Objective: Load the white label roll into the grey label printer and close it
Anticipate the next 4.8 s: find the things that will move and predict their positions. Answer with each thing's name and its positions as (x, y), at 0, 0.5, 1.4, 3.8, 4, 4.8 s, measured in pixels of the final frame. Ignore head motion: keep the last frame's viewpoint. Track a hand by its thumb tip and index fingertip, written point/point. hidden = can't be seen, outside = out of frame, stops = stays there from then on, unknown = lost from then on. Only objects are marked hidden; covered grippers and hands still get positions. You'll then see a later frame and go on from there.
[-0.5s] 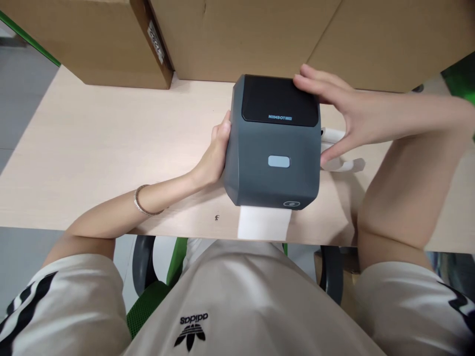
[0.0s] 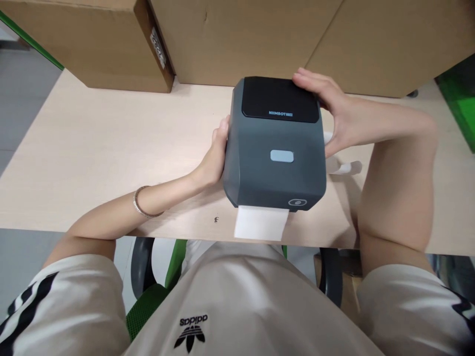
grey label printer with hinged lid: (276, 144) (267, 142) stops
large white label roll: hidden (266, 135) (264, 134) (312, 132) stops
small white paper roll: (329, 138) (329, 138) hidden hidden (344, 116) (267, 138)
right hand: (304, 170)/(284, 77) (321, 48)/(296, 74) (263, 153)/(255, 123) unknown

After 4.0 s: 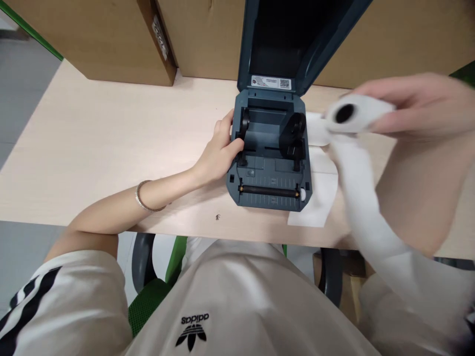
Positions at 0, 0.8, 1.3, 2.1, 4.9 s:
small white paper roll: (355, 113) (272, 135) (267, 140) stops
left hand: (239, 143)/(241, 109) (241, 143)/(240, 109) (239, 146)/(242, 109) (245, 147)/(245, 108) (251, 141)/(241, 112)
right hand: (344, 128)/(324, 123) (273, 129)/(272, 151) (249, 193)/(245, 160) (239, 209)/(253, 155) (324, 69)/(332, 63)

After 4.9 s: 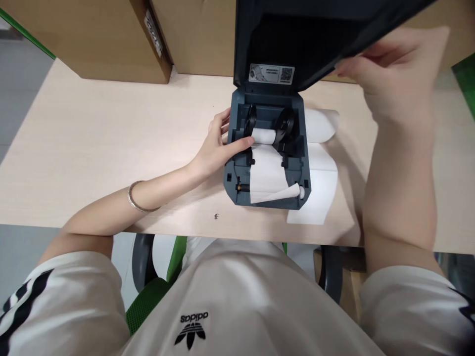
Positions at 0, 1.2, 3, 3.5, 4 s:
large white label roll: (319, 126) (319, 126) (320, 124) (316, 124) (334, 126)
left hand: (248, 138)/(238, 109) (241, 139)/(246, 121) (240, 137)/(244, 113) (238, 135)/(244, 114) (240, 131)/(243, 115)
right hand: (321, 62)/(329, 55) (263, 144)/(253, 138) (319, 122)/(334, 121) (307, 141)/(302, 125) (324, 173)/(292, 102)

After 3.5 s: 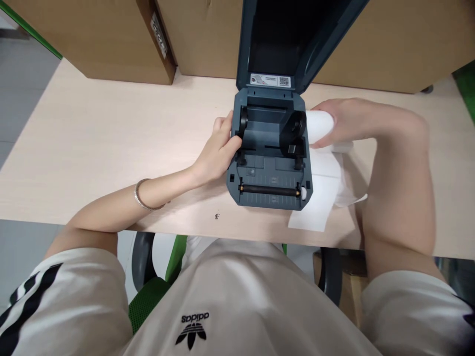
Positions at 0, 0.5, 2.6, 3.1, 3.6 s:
grey label printer with hinged lid: (270, 136) (269, 136) (270, 135) (271, 132) (282, 136)
large white label roll: (318, 127) (337, 129) (269, 132) stops
left hand: (241, 136)/(247, 116) (243, 132)/(246, 116) (221, 96)/(255, 113) (223, 98)/(255, 114) (254, 102)/(265, 121)
right hand: (309, 143)/(304, 128) (326, 174)/(295, 105) unknown

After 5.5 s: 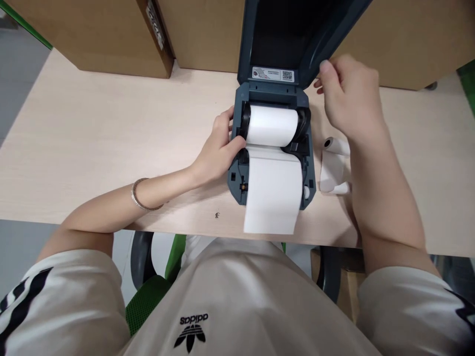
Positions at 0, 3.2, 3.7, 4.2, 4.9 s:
small white paper roll: (338, 145) hidden hidden (266, 131) (267, 133)

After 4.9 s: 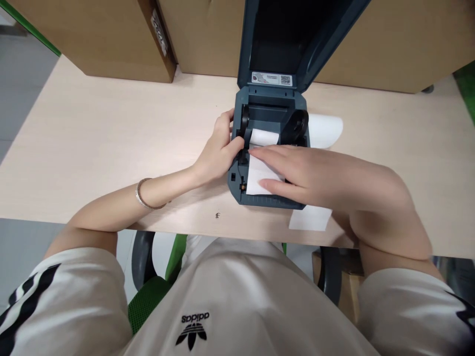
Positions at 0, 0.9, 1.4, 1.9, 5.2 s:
grey label printer with hinged lid: (270, 134) (271, 135) (271, 134) (270, 134) (280, 138)
left hand: (238, 140)/(240, 111) (248, 145)/(243, 108) (250, 142)/(240, 107) (250, 139)/(242, 107) unknown
right hand: (256, 182)/(242, 162) (253, 202)/(254, 155) unknown

